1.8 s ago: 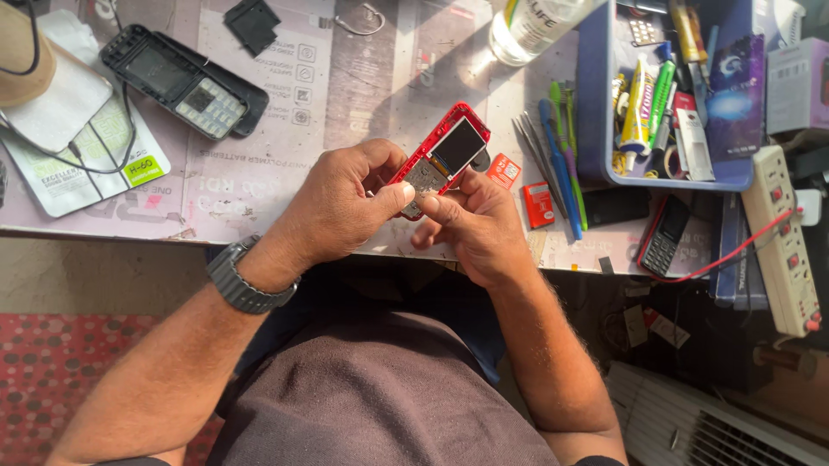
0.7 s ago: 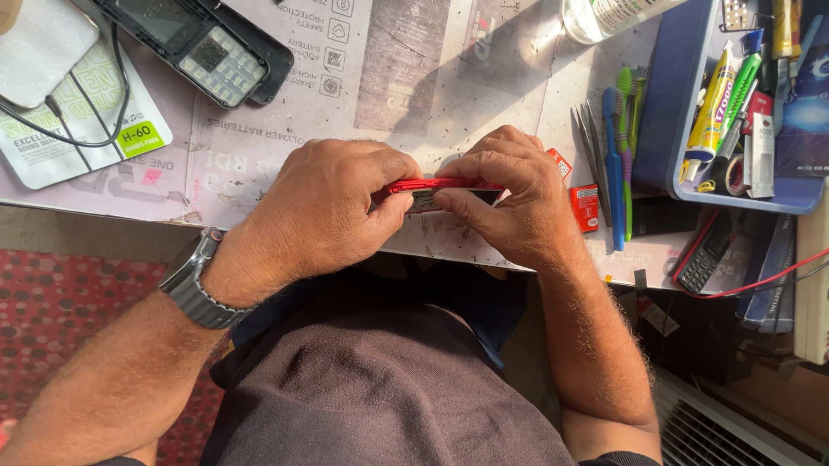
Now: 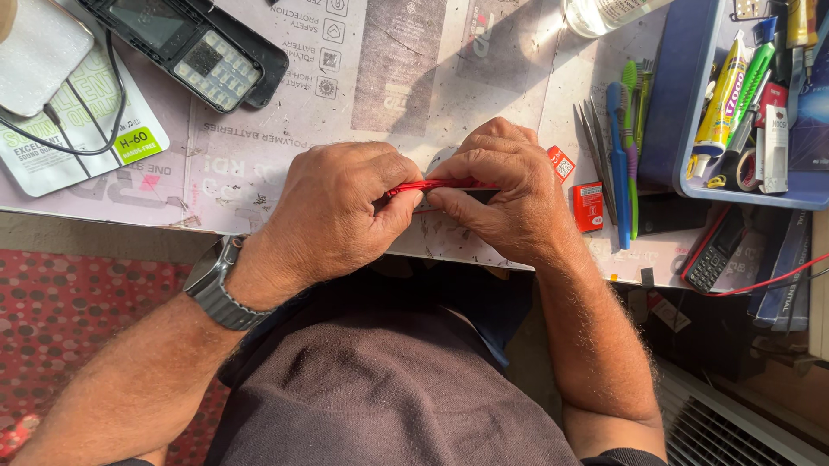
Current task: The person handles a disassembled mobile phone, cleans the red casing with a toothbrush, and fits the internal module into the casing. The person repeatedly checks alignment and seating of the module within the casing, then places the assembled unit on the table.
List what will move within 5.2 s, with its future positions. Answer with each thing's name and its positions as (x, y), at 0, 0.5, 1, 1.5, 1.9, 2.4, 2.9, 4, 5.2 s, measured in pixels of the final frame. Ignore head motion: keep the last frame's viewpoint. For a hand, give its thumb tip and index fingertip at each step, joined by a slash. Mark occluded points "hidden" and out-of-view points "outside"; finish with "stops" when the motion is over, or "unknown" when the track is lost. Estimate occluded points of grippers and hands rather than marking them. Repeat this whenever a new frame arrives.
red phone casing with screen and circuit board: (438, 186) (437, 184) (448, 147) (445, 145) (451, 168) (450, 176) (456, 170) (441, 174) (455, 179)
left hand: (422, 195)/(413, 189) (421, 189)/(410, 187) (408, 162)/(413, 163) (403, 172)/(408, 175) (423, 195)/(432, 179) (433, 195)/(447, 179) (433, 192)/(454, 178) (425, 205)/(434, 193) (442, 202)/(440, 207)
right hand: (431, 202)/(435, 181) (428, 200)/(435, 181) (475, 188)/(492, 162) (453, 207)/(449, 191) (453, 214)/(450, 206) (480, 206)/(528, 152) (508, 196)/(550, 159) (450, 216)/(453, 209) (462, 217)/(461, 208)

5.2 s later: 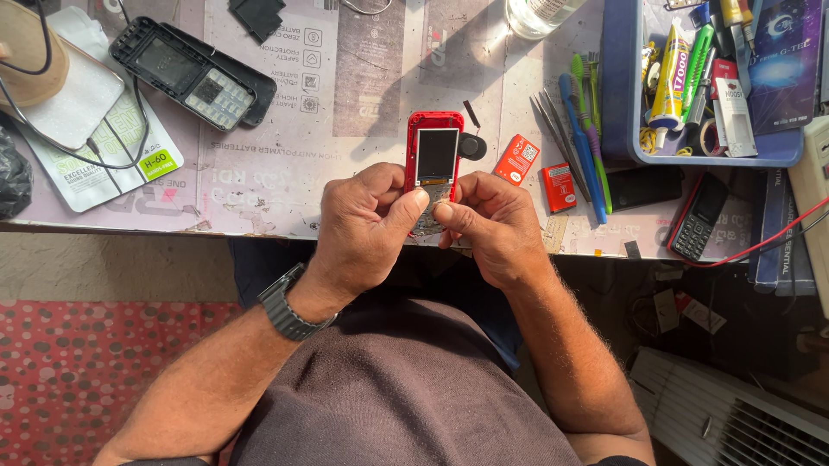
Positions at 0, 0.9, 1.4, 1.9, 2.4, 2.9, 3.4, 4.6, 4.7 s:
red phone casing with screen and circuit board: (433, 173) (439, 179) (444, 178) (456, 185) (459, 183) (454, 185) (449, 179) stops
left hand: (421, 193)/(421, 199) (421, 193)/(422, 203) (422, 196)/(433, 197) (446, 229)/(463, 199) (444, 231)/(459, 203) (441, 219)/(453, 201) (436, 210)/(446, 195) stops
right hand: (444, 208)/(444, 202) (441, 199)/(445, 208) (451, 201)/(450, 207) (479, 201)/(466, 203) (478, 212)/(469, 206) (471, 216)/(454, 195) (468, 209)/(454, 192) stops

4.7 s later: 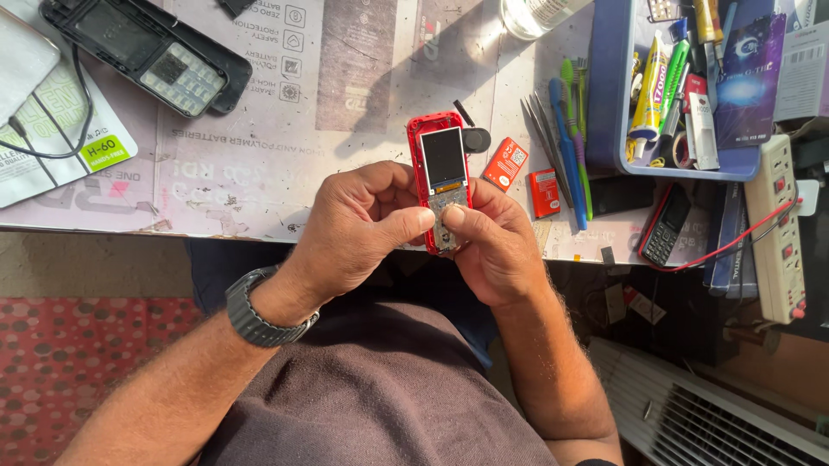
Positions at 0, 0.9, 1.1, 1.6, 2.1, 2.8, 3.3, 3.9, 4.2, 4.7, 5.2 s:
red phone casing with screen and circuit board: (443, 181) (447, 186) (446, 186) (440, 169) (437, 150) (427, 162) stops
wooden drawer: hidden hidden hidden hidden hidden (72, 235) (106, 315) (54, 325) stops
black smartphone with blue screen: hidden hidden hidden hidden hidden hidden (175, 244) (172, 241) (181, 304) (177, 420) (207, 335)
left hand: (429, 214)/(435, 202) (435, 222)/(439, 209) (434, 222)/(438, 208) (430, 196)/(435, 190) (294, 258)/(286, 272) (142, 210)/(164, 217) (200, 338)/(215, 327) (143, 402)/(110, 415) (16, 371)/(91, 351) (111, 377)/(302, 328) (111, 306)/(300, 273)
right hand: (455, 211)/(439, 189) (453, 212)/(440, 190) (452, 213)/(438, 190) (444, 194)/(440, 180) (445, 177)/(478, 159) (360, 294)/(375, 269) (325, 279)/(322, 245) (241, 286)/(232, 210) (280, 345)/(268, 251) (325, 313)/(234, 335) (339, 351)/(305, 304)

